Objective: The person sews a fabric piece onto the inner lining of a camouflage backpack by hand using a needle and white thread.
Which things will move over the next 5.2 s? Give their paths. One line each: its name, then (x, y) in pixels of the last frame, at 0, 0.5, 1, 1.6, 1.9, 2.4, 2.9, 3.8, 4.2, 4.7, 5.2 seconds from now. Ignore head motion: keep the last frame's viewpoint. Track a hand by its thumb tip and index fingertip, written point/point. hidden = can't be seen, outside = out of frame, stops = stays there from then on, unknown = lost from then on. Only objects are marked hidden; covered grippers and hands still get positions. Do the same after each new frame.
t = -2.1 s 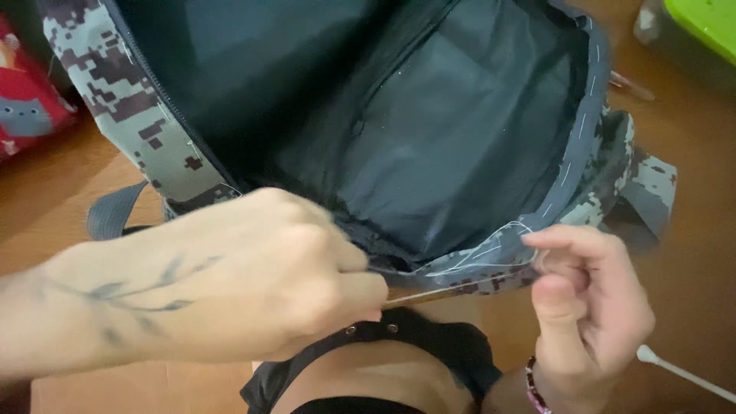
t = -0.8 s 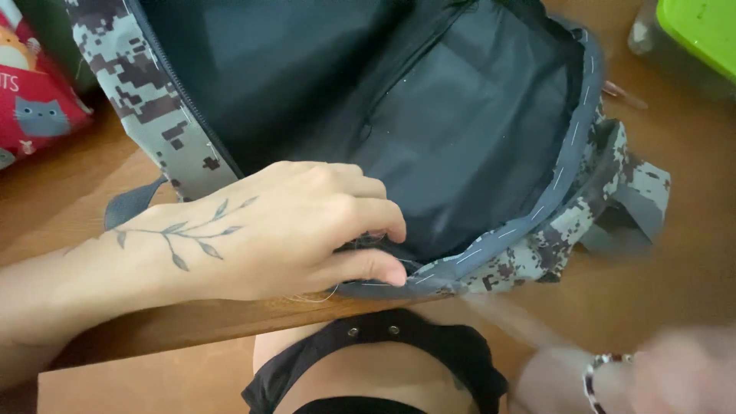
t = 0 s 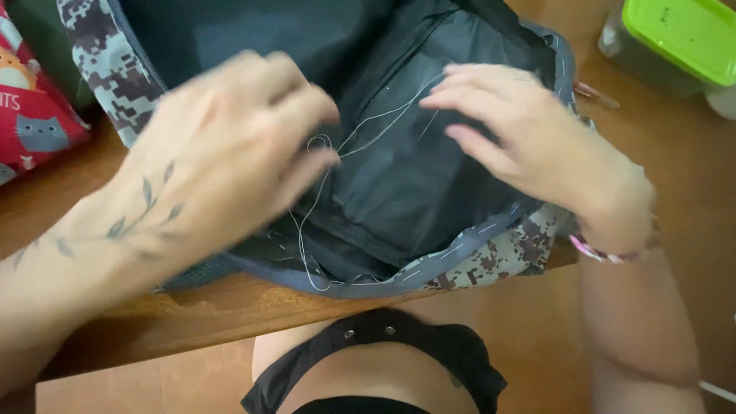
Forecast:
camouflage backpack: (345, 132) (350, 135) (357, 127) (338, 131) (341, 130) (342, 127) (345, 140) (308, 136) (332, 139) (329, 141) (322, 136)
sewing needle with white thread: (429, 123) (418, 140) stops
left hand: (331, 165)/(316, 132) (397, 296)/(379, 286) (393, 276)/(394, 270) (367, 257)/(381, 240) (301, 244)/(316, 224) (219, 171)/(194, 210) (242, 264)/(198, 249) (227, 230)/(228, 231) (243, 214)/(243, 238) (257, 219)/(242, 252) (219, 211)/(191, 233)
right hand: (453, 131)/(432, 111) (483, 248)/(488, 258) (513, 275)/(530, 264) (518, 261)/(546, 251) (531, 260)/(551, 262) (564, 261)/(560, 263) (564, 266)/(557, 266) (496, 265)/(513, 253) (357, 306)/(371, 275) (364, 272)/(372, 277) (380, 230)/(389, 240)

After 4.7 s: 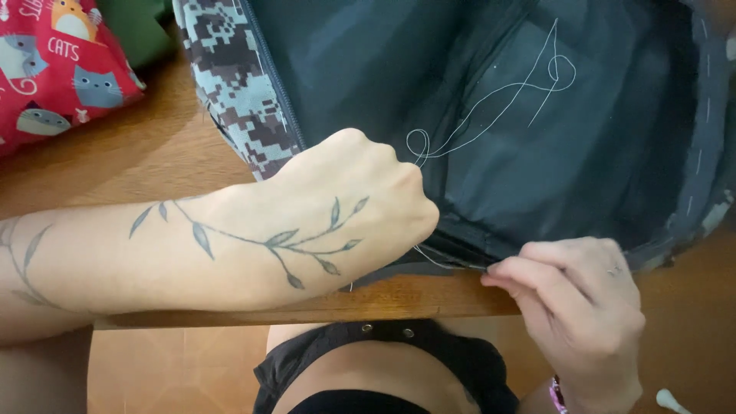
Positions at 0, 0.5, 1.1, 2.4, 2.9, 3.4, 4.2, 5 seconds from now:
camouflage backpack: (466, 121) (464, 117) (461, 121) (451, 126) (455, 125) (456, 131) stops
left hand: (372, 202)/(361, 238) (343, 197)/(322, 223) (373, 202)/(375, 224) (373, 218)/(377, 221) (452, 259)/(437, 238) (443, 251)/(440, 234) (409, 230)/(413, 219) (399, 236)/(403, 235)
right hand: (489, 264)/(500, 269) (505, 219)/(516, 230) (516, 240)/(519, 219) (481, 195)/(489, 215) (473, 206)/(483, 219) (496, 237)/(502, 243) (495, 228)/(500, 239) (547, 119)/(551, 123)

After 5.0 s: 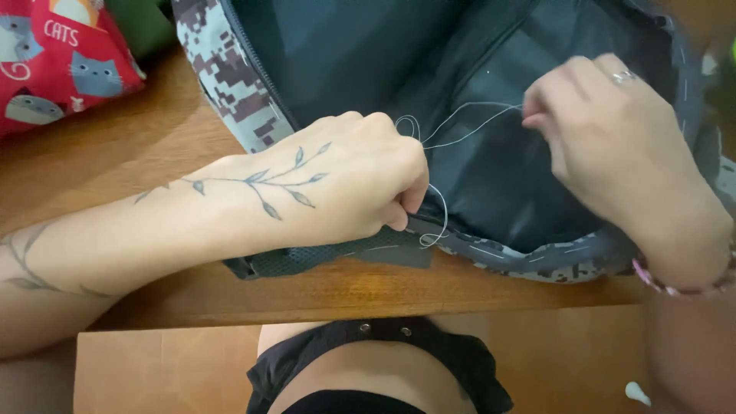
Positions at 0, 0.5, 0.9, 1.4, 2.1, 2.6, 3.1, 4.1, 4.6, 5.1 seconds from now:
camouflage backpack: (449, 115) (442, 115) (443, 116) (440, 117) (441, 117) (439, 118) (436, 120) (438, 136) stops
sewing needle with white thread: (527, 115) (419, 238) (411, 242) (410, 236) (407, 228) (404, 232) (410, 228) (367, 239) (518, 305) (642, 328)
left hand: (388, 219)/(392, 219) (374, 222)/(384, 225) (369, 219)/(374, 219) (367, 220)/(368, 222) (359, 201)/(374, 222) (358, 206)/(371, 226) (359, 198)/(367, 232) (362, 220)/(377, 233) (363, 212)/(386, 232) (352, 208)/(378, 221)
right hand: (542, 115)/(545, 119) (439, 238)/(429, 240) (423, 252)/(424, 249) (419, 251)/(428, 254) (416, 231)/(418, 230) (417, 228)/(417, 232) (390, 245)/(420, 220) (382, 229)/(376, 232) (609, 387)/(578, 371) unknown

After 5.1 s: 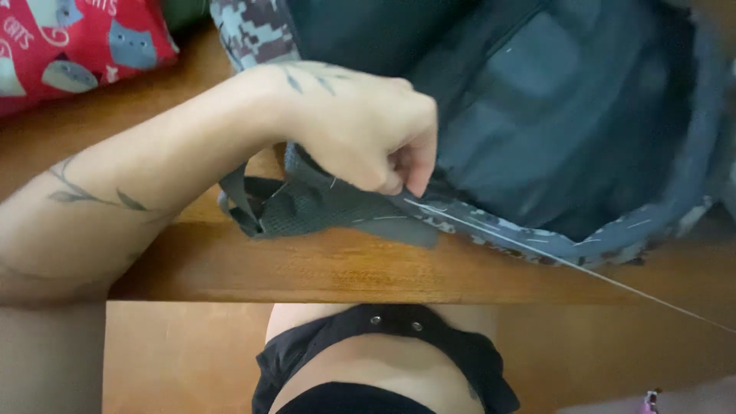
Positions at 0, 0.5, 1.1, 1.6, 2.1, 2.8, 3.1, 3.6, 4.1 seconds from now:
camouflage backpack: (471, 103) (451, 53) (482, 52) (491, 38) (477, 60) (476, 77) (483, 72) stops
sewing needle with white thread: (695, 322) outside (686, 320) (562, 286) (567, 272) (556, 266) (572, 233) (468, 199) (454, 187)
left hand: (383, 175)/(407, 195) (381, 174)/(391, 189) (397, 177)/(411, 193) (435, 177)/(467, 182) (422, 172)/(435, 164) (414, 152)/(418, 163) (408, 155)/(414, 161) (406, 150)/(413, 158) (409, 146)/(411, 145)

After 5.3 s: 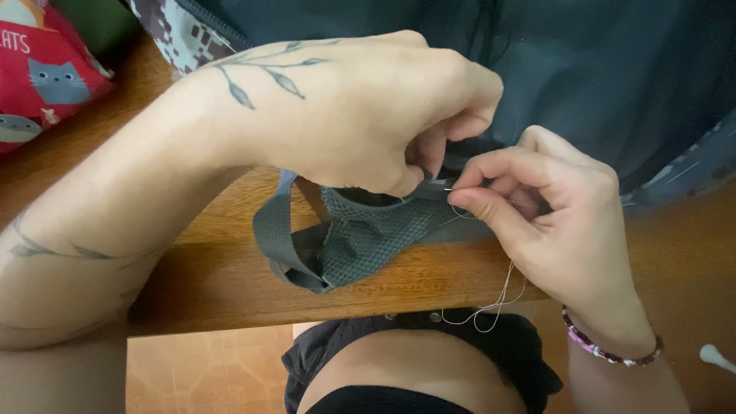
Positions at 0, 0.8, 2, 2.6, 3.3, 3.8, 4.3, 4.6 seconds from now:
camouflage backpack: (517, 75) (517, 82) (500, 91) (501, 91) (506, 92) (512, 98) (506, 96) (507, 95)
sewing needle with white thread: (449, 190) (449, 188) (447, 187) (450, 176) (443, 172) (478, 312) stops
left hand: (397, 164)/(423, 147) (383, 147)/(445, 133) (417, 179)/(412, 186) (415, 158)/(380, 179) (412, 167)/(419, 167) (414, 183)/(414, 162) (403, 154)/(412, 164) (404, 151)/(397, 167)
right hand: (450, 191)/(461, 189) (455, 183)/(459, 188) (446, 180)/(457, 188) (448, 171)/(461, 180) (456, 170)/(458, 174) (449, 184)/(460, 174) (475, 175)/(462, 178) (468, 192)/(468, 178)

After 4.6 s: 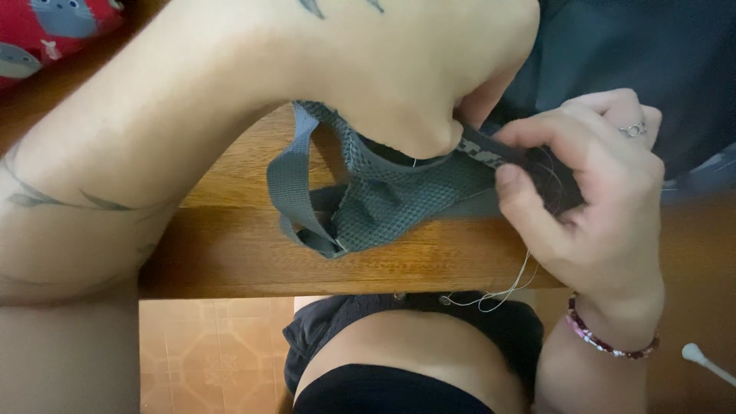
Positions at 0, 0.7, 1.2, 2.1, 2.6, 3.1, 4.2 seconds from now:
sewing needle with white thread: (501, 293) (501, 293) (477, 173) (545, 152) (494, 170) (494, 162) (482, 161)
left hand: (438, 116)/(429, 133) (446, 156)/(439, 151) (453, 163)/(440, 155) (455, 154)/(448, 145) (456, 149)/(451, 141) (448, 161)/(442, 149) (442, 147)/(451, 145)
right hand: (504, 166)/(504, 152) (527, 170)/(535, 166) (488, 163)/(505, 177) (569, 147)/(565, 151) (507, 175)/(526, 167) (507, 168)/(521, 163) (490, 160)/(503, 162)

